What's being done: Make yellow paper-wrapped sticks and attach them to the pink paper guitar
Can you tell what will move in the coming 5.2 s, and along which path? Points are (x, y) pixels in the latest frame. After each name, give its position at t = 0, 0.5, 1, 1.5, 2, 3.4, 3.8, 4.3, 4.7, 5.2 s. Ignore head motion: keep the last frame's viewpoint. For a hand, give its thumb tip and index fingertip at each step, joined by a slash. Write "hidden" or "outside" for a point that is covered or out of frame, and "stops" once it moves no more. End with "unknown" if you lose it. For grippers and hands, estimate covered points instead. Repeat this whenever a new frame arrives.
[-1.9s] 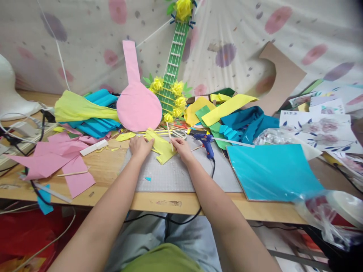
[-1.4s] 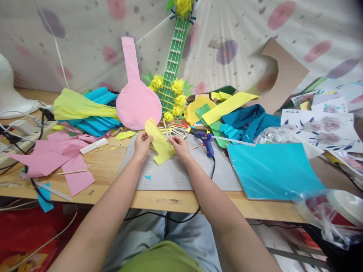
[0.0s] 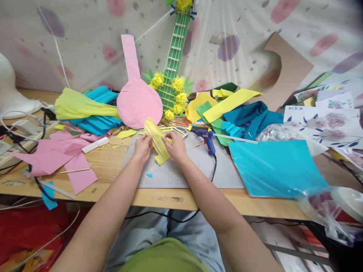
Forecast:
left hand: (154, 136)/(154, 134) (154, 135)/(154, 134) (155, 136)/(155, 134) (154, 137)/(152, 133) (155, 136)/(151, 133) (157, 136)/(155, 134) (157, 137)/(152, 134) (157, 137)/(149, 136) (161, 138)/(160, 136) (161, 138)/(159, 137)
right hand: (162, 139)/(165, 138) (165, 142)/(167, 134) (164, 144)/(166, 133) (162, 148)/(165, 134) stops

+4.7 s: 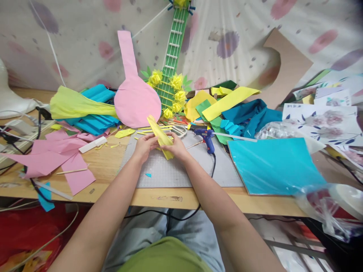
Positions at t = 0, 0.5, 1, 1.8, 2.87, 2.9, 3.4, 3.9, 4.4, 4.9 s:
yellow crepe paper piece: (161, 138) (160, 138) (164, 140) (163, 139) (161, 136) (160, 136) (159, 135) (161, 136) (168, 142) (168, 141)
left hand: (160, 137)/(158, 135) (160, 138)/(158, 136) (164, 138)/(163, 136) (164, 138)/(161, 136) (162, 137)/(159, 135) (162, 137)/(159, 135) (161, 137)/(157, 137) (163, 137)/(157, 137) (168, 142)/(165, 140) (171, 142)/(167, 139)
right hand: (160, 147)/(164, 136) (159, 145)/(162, 139) (166, 136)/(166, 140) (165, 135)/(165, 139) (164, 140)/(165, 142) (164, 140)/(165, 142) (164, 139)/(165, 142) (162, 143)/(165, 143) (164, 137)/(165, 140) (167, 134)/(168, 139)

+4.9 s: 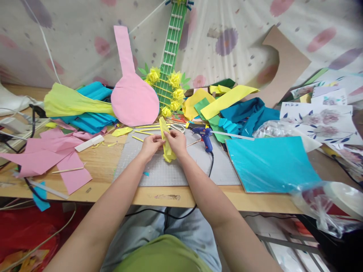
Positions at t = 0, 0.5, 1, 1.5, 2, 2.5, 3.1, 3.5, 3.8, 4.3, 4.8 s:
yellow crepe paper piece: (166, 140) (167, 141) (157, 135) (157, 134) (147, 132) (132, 130) (135, 130) (134, 129) (140, 130) stops
white-handled scissors: (176, 127) (176, 127) (176, 127) (176, 127) (176, 127) (170, 126) (178, 134) (160, 145) stops
left hand: (169, 141)/(165, 138) (170, 142)/(165, 138) (158, 137)/(155, 134) (158, 136)/(154, 134) (149, 135)/(145, 136) (137, 131)/(134, 131) (136, 132)/(134, 128) (133, 132)/(133, 127) (139, 133)/(138, 127) stops
right hand: (165, 132)/(165, 137) (167, 132)/(167, 138) (159, 146)/(162, 139) (161, 146)/(165, 139) (164, 143)/(166, 139) (174, 131)/(176, 125) (175, 139)/(181, 134) (156, 151)/(165, 147) (154, 150)/(164, 146) stops

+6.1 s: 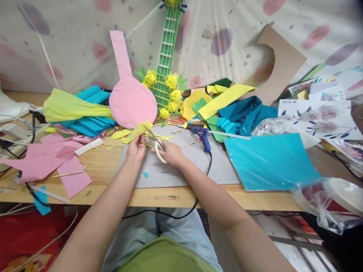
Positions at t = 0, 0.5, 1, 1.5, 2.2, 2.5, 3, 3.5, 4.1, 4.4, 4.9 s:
yellow crepe paper piece: (138, 132) (138, 130) (136, 132) (137, 129) (145, 131) (145, 132) (147, 131) (150, 132) (152, 133) stops
white-handled scissors: (157, 144) (161, 143) (178, 146) stops
left hand: (137, 135)/(137, 130) (136, 134)/(135, 129) (140, 132)/(137, 132) (142, 132)/(138, 133) (149, 133)/(144, 134) (149, 134)/(145, 135) (151, 134)/(147, 135) (154, 135)/(150, 136) (156, 137)/(153, 137) stops
right hand: (152, 149)/(161, 147) (157, 147)/(164, 148) (174, 150)/(182, 154) (175, 152)/(183, 154) (173, 152)/(179, 153) (173, 152)/(179, 153) (176, 154)/(183, 154) (175, 154)/(182, 154) (173, 153)/(178, 153) (174, 152)/(179, 152) (176, 153)/(182, 153)

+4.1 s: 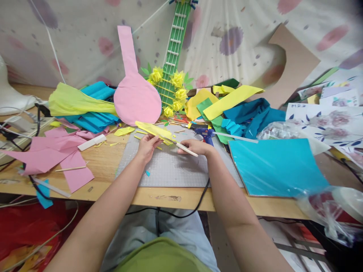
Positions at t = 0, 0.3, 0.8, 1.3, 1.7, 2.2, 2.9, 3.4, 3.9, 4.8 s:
yellow crepe paper piece: (156, 131) (156, 132) (158, 132) (158, 132) (159, 132) (160, 131) (160, 131) (158, 130) (161, 130) (167, 131)
white-handled scissors: (179, 145) (180, 145) (182, 146) (179, 145) (178, 146) (179, 144) (181, 143) (171, 139) (173, 138) (178, 138)
left hand: (160, 135)/(156, 136) (160, 136)/(157, 136) (160, 137)/(158, 136) (163, 138)/(161, 137) (164, 139)/(163, 138) (163, 139)/(163, 137) (165, 138)/(163, 137) (166, 138)/(164, 137) (167, 140)/(166, 137) (159, 145)/(159, 143)
right hand: (176, 152)/(182, 153) (177, 152)/(182, 152) (180, 153)/(185, 153) (176, 152)/(181, 153) (173, 152)/(179, 150) (175, 151)/(180, 150) (177, 150)/(185, 151) (167, 145)/(176, 148) (169, 145)/(178, 147) (174, 146)/(182, 147)

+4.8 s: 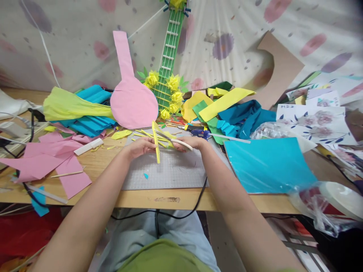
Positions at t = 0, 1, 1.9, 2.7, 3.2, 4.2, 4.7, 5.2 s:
thin wooden stick: (156, 142) (153, 146) (148, 136) stops
white-handled scissors: (175, 141) (180, 141) (171, 146) (171, 150) stops
blue hot glue gun: (201, 134) (201, 134) (201, 134) (202, 133) (181, 141) (179, 143) stops
left hand: (157, 147)/(156, 145) (153, 151)/(153, 148) (148, 134)/(143, 136) (149, 136)/(146, 135) (150, 136)/(146, 135) (150, 136)/(146, 135) (151, 137)/(148, 135) (153, 138)/(150, 136)
right hand: (172, 148)/(179, 149) (172, 148)/(179, 148) (177, 145)/(178, 142) (196, 136)/(196, 138) (175, 147)/(176, 144) (174, 148)/(175, 146) stops

